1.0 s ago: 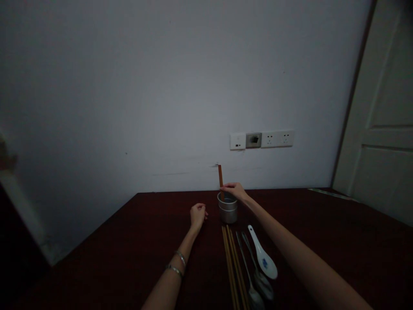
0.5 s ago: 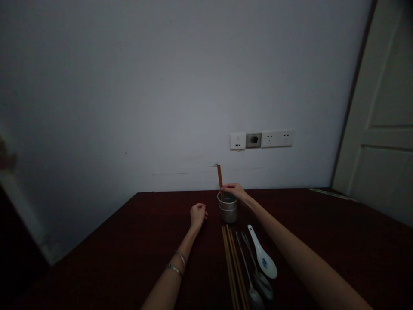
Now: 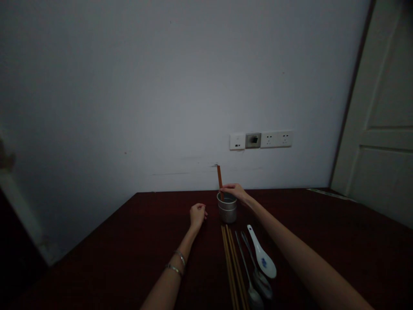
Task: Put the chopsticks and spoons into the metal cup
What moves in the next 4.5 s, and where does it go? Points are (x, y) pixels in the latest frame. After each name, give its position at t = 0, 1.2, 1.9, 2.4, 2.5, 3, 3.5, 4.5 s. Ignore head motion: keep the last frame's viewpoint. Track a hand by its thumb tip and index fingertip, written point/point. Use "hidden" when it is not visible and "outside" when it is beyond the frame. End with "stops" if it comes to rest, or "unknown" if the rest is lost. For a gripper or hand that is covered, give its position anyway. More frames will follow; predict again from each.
left hand: (204, 207)/(206, 207) (204, 207)/(207, 207) (204, 207)/(207, 207) (204, 207)/(207, 207) (204, 207)/(207, 207) (204, 207)/(207, 208) (203, 209)/(206, 210) (226, 243)/(222, 250)
right hand: (221, 190)/(221, 190) (226, 189)/(226, 189) (225, 186)/(225, 187) (236, 183)/(235, 187) (244, 185)/(242, 190) (268, 202)/(266, 206) (268, 206)/(265, 210) (268, 207)/(265, 211)

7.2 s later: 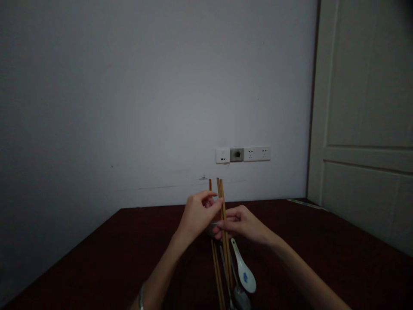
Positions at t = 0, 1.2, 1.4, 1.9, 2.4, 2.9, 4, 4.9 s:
left hand: (221, 200)/(219, 198) (223, 201)/(222, 210) (223, 202)/(222, 210) (219, 197)/(215, 209) (219, 195)/(217, 196) (218, 196)/(217, 197) (219, 197)/(217, 196) (219, 195)/(218, 203)
right hand: (219, 225)/(215, 229) (220, 232)/(212, 232) (219, 233)/(212, 233) (217, 220)/(209, 219) (219, 215)/(210, 214) (218, 214)/(210, 211) (219, 215)/(210, 212) (217, 222)/(210, 223)

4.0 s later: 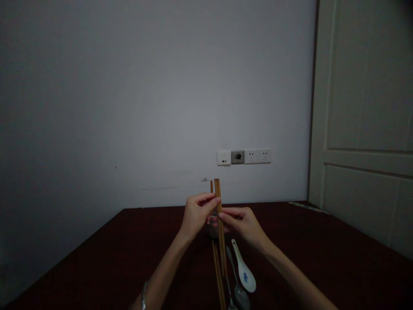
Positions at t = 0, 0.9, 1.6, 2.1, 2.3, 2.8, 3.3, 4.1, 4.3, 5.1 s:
pair of light wooden chopsticks: (221, 228) (220, 231) (230, 245) (230, 248) (229, 249) (222, 238) (215, 234) (212, 234) (214, 235) (222, 179)
left hand: (221, 199)/(219, 198) (220, 197)/(219, 205) (236, 211)/(237, 218) (236, 217)/(237, 225) (236, 219)/(236, 226) (225, 208)/(226, 216) (221, 202)/(219, 211) (223, 201)/(222, 207) (222, 200)/(222, 206) (190, 205)/(191, 205)
right hand: (220, 216)/(212, 213) (219, 222)/(212, 224) (235, 203)/(229, 198) (232, 209)/(225, 205) (231, 211)/(224, 208) (229, 208)/(223, 202) (215, 222)/(211, 223) (215, 221)/(211, 219) (216, 221)/(213, 221) (221, 171)/(222, 172)

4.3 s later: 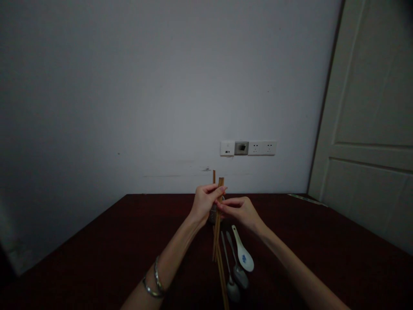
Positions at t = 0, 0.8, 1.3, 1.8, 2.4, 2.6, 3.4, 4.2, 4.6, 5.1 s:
pair of light wooden chopsticks: (217, 220) (225, 168) (220, 183) (218, 186) stops
left hand: (227, 187)/(226, 193) (192, 192)/(194, 193) (187, 203)/(190, 205) (191, 205)/(192, 205) (191, 205)/(193, 206) stops
right hand: (219, 207)/(216, 207) (225, 160)/(226, 161) (218, 175)/(220, 176) (217, 184)/(218, 185) (217, 186)/(217, 188) (217, 186)/(217, 188) (216, 189)/(217, 189) (223, 188)/(223, 190) (249, 203)/(248, 206) (248, 204)/(246, 209)

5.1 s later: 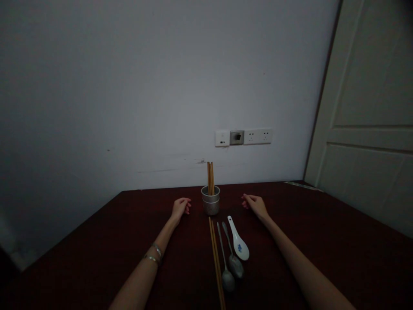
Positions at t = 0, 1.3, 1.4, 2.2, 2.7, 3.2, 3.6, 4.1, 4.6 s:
pair of light wooden chopsticks: (216, 256) (215, 256) (216, 256) (212, 256) (214, 227) (218, 200) stops
left hand: (189, 200)/(191, 201) (217, 231)/(211, 233) (217, 231)/(212, 232) (214, 231)/(209, 234) (215, 203)/(212, 209) (218, 177)/(214, 182) (216, 176)/(212, 182) (218, 174)/(217, 177) (219, 172)/(218, 176)
right hand: (244, 194)/(242, 199) (241, 199)/(239, 203) (241, 200)/(239, 203) (241, 200)/(239, 203) (241, 198)/(239, 202) (230, 180)/(226, 180) (215, 193)/(210, 191) stops

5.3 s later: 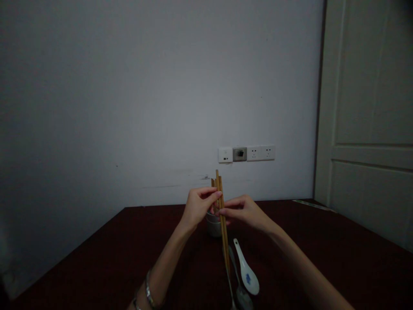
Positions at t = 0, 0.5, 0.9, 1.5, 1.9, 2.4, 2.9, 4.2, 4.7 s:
left hand: (223, 192)/(222, 195) (224, 195)/(224, 198) (226, 196)/(224, 200) (227, 197)/(225, 201) (227, 198)/(225, 202) (227, 199)/(225, 203) (227, 198)/(226, 203) (226, 198)/(224, 208) (222, 196)/(222, 203)
right hand: (222, 213)/(216, 214) (223, 212)/(215, 211) (223, 212)/(215, 211) (224, 211)/(216, 210) (224, 212)/(216, 211) (224, 211)/(216, 211) (224, 211)/(215, 213) (223, 219)/(218, 221) (229, 200)/(223, 196)

